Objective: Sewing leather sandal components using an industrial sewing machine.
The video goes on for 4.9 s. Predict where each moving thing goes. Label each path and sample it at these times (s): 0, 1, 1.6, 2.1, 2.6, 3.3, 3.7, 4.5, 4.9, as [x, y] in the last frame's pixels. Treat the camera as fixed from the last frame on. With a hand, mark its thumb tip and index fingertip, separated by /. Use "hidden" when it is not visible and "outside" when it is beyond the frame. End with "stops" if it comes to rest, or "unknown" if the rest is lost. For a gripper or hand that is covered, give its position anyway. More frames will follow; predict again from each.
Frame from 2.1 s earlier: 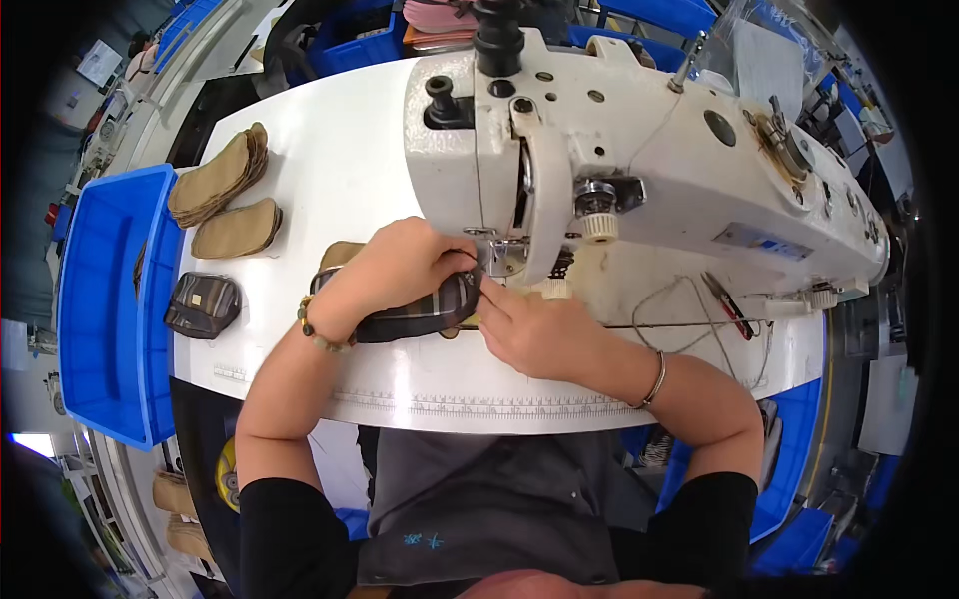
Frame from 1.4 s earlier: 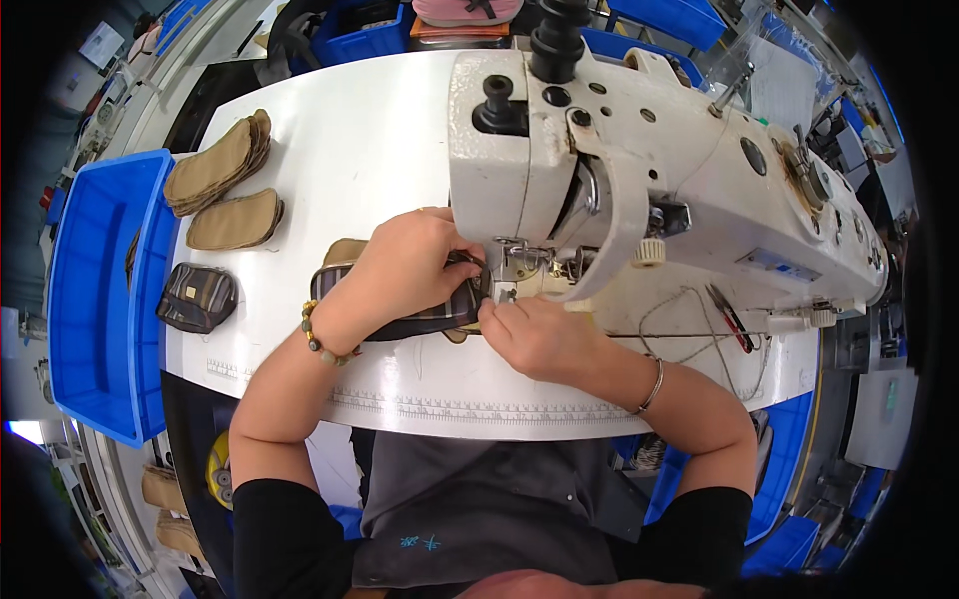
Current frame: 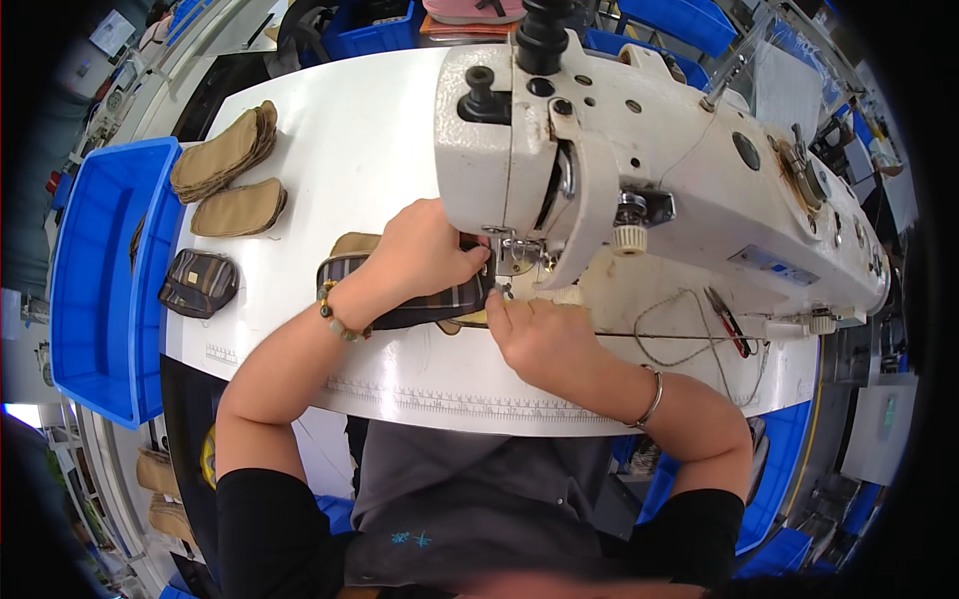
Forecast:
dark plaid pouch piece with tan lining: [408, 292] [415, 270] [411, 261] [414, 259] [413, 260] [412, 268] [411, 286] [425, 315] [438, 324]
left hand: [478, 251]/[477, 240] [485, 218]/[492, 195] [483, 278]/[494, 256] [485, 273]/[494, 249] [485, 268]/[494, 244] [481, 254]/[479, 241] [479, 249]/[484, 238] [477, 255]/[477, 230] [485, 249]/[489, 222]
right hand: [512, 331]/[496, 300] [531, 296]/[511, 268] [523, 282]/[511, 266] [522, 280]/[508, 271] [529, 295]/[513, 271] [523, 307]/[516, 295] [513, 307]/[514, 301] [505, 311]/[488, 281] [502, 315]/[497, 296]

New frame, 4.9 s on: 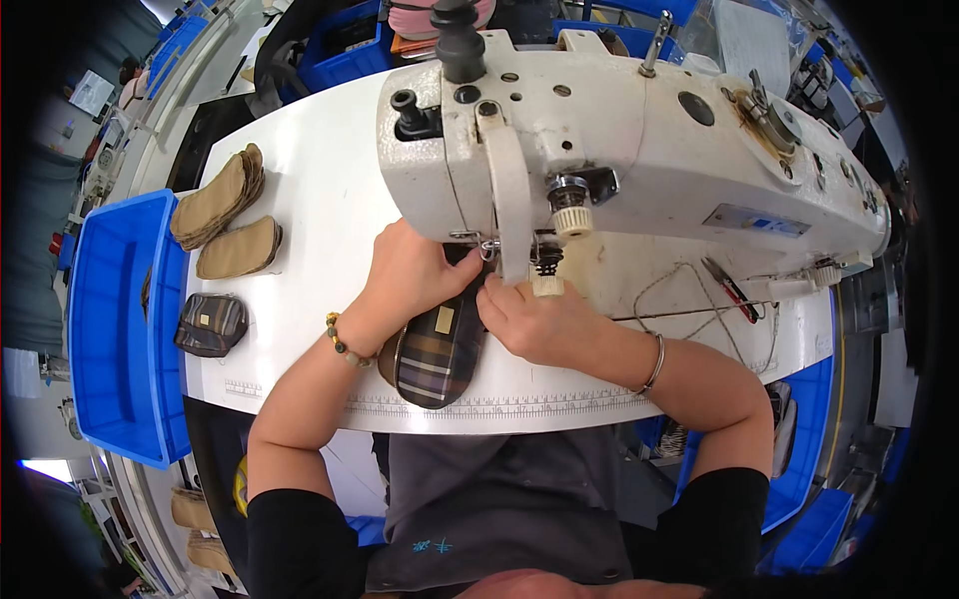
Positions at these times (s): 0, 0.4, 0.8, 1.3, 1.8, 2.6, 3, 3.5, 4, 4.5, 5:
dark plaid pouch piece with tan lining: [441, 332] [450, 334] [450, 334] [457, 336] [461, 333] [455, 309] [453, 308] [460, 307] [455, 265] stops
left hand: [476, 254]/[476, 227] [475, 249]/[474, 224] [468, 248]/[466, 227] [466, 264]/[460, 236] [461, 319]/[492, 291] [449, 369]/[480, 319] [470, 358]/[489, 325] [475, 352]/[492, 322] [473, 298]/[490, 270] [455, 300]/[471, 274] [450, 299]/[471, 280]
right hand: [502, 315]/[494, 297] [509, 311]/[496, 292] [507, 344]/[505, 330] [506, 366]/[513, 347] [506, 368]/[507, 337] [504, 359]/[507, 334] [508, 401]/[511, 381] [501, 390]/[508, 383] [505, 337]/[499, 316] [505, 292]/[505, 281] [513, 304]/[515, 300]

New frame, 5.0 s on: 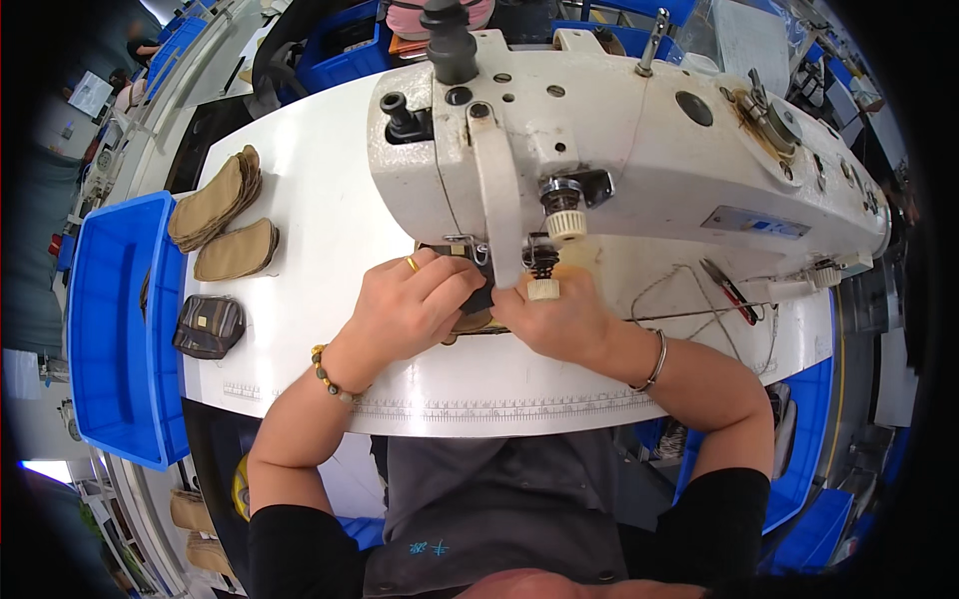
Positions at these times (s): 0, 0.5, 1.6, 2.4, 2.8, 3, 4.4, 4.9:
dark plaid pouch piece with tan lining: [458, 267] [463, 270] [459, 247] [463, 248] [440, 226] [441, 229] [463, 253] [455, 259]
left hand: [447, 301]/[468, 282] [478, 326]/[484, 302] [470, 275]/[467, 258] [461, 271]/[455, 240] [473, 274]/[448, 270] [459, 277]/[439, 275] [477, 278]/[472, 260] [472, 279]/[476, 256]
right hand: [511, 306]/[512, 302] [515, 330]/[522, 332] [504, 304]/[489, 273] [501, 275]/[509, 273] [500, 269]/[512, 273] [506, 272]/[511, 274] [513, 314]/[493, 284] [520, 291]/[503, 268]

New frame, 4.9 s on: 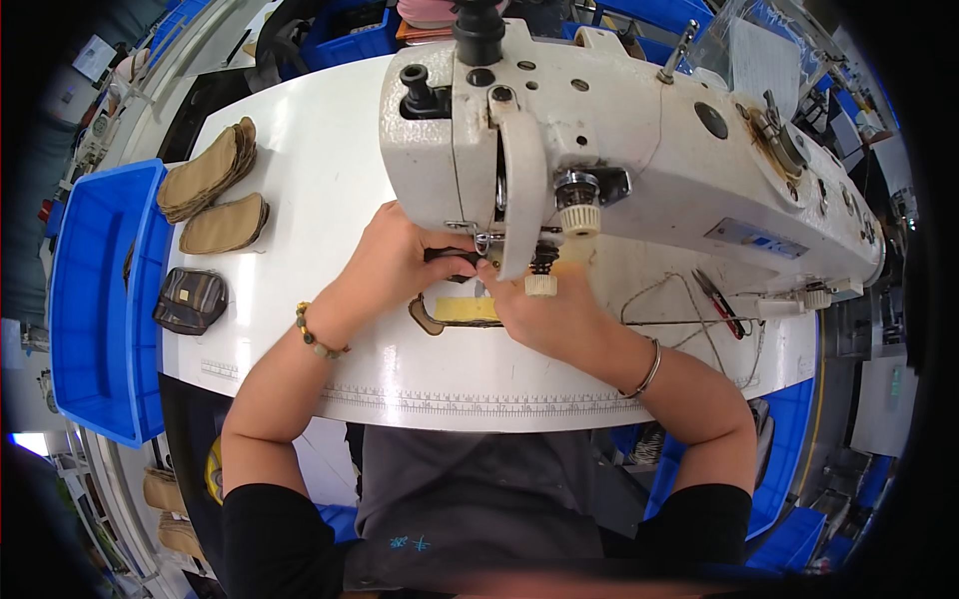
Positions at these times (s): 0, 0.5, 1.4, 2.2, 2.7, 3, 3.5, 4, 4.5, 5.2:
dark plaid pouch piece with tan lining: [447, 249] [457, 251] [445, 235] [394, 250] [400, 255] [404, 257] [400, 259] [403, 230] stops
left hand: [463, 270]/[468, 247] [463, 268]/[472, 250] [464, 257]/[472, 241] [464, 258]/[448, 244] [422, 262]/[457, 242] [425, 260]/[464, 240] [439, 264]/[467, 240] [431, 268]/[459, 258] [434, 270]/[463, 258] [448, 273]/[468, 259]
right hand: [509, 286]/[494, 262] [517, 276]/[510, 263] [521, 278]/[485, 256] [509, 299]/[500, 287] [501, 305]/[491, 288] [495, 278]/[487, 268] [484, 271]/[490, 263] [497, 290]/[491, 279] [505, 303]/[490, 281] [503, 299]/[484, 270]

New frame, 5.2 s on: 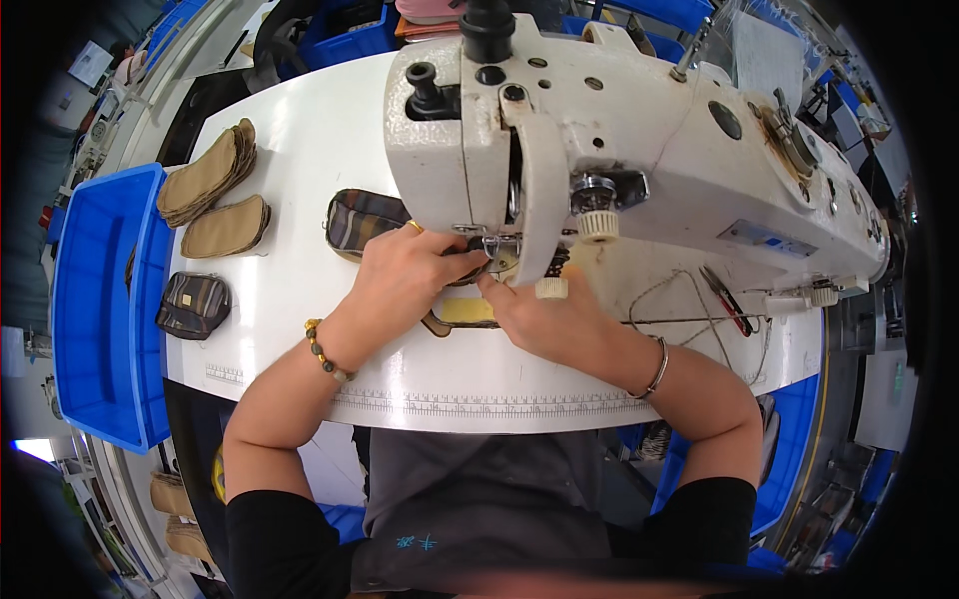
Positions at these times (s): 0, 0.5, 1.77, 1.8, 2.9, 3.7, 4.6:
dark plaid pouch piece with tan lining: [405, 234] [402, 254] [417, 291] [417, 291] [403, 251] stops
left hand: [455, 273]/[475, 258] [439, 259]/[475, 248] [464, 279]/[482, 263] [462, 279]/[481, 262] [456, 277]/[474, 263] [451, 291]/[478, 263] [456, 277]/[481, 254]
right hand: [510, 298]/[491, 269] [510, 290]/[491, 265] [496, 327]/[495, 324] [497, 327]/[496, 324] [497, 321]/[501, 318] [491, 326]/[498, 324] [493, 313]/[502, 314]

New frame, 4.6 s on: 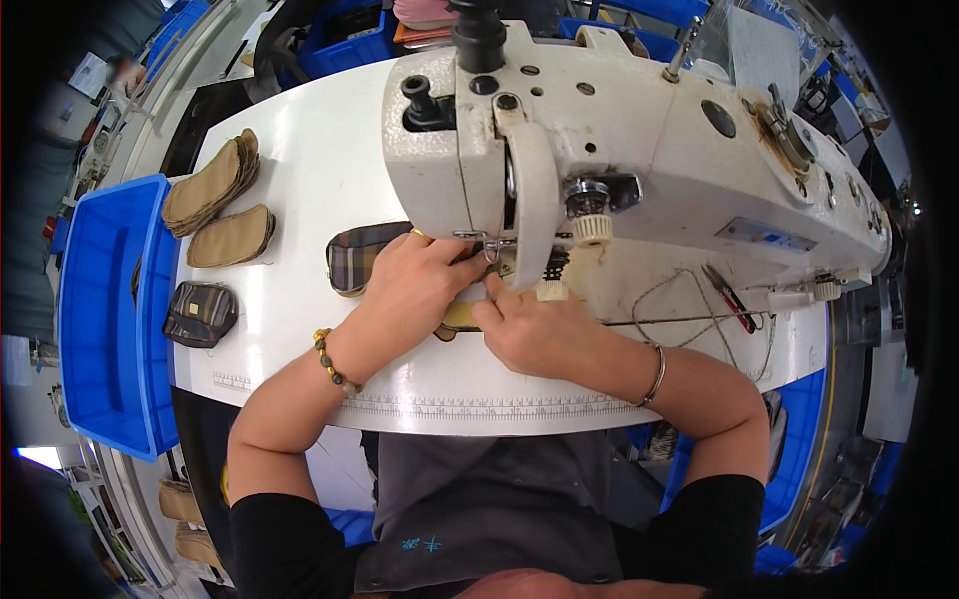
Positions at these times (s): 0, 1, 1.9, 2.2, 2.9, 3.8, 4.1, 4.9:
dark plaid pouch piece with tan lining: [405, 258] [403, 260] [410, 309] [411, 316] [424, 331] [448, 341] [431, 320] [443, 329]
left hand: [459, 282]/[483, 259] [448, 286]/[478, 269] [453, 279]/[462, 270] [460, 283]/[466, 273] [459, 278]/[467, 273] [467, 281]/[476, 270] [416, 256]/[428, 240] [460, 309]/[487, 288]
right hand: [495, 317]/[505, 318] [496, 324]/[503, 322] [504, 314]/[488, 293] [499, 315]/[486, 289] [506, 312]/[505, 305] [500, 322]/[507, 322] [506, 320]/[505, 316] [484, 368]/[480, 329]

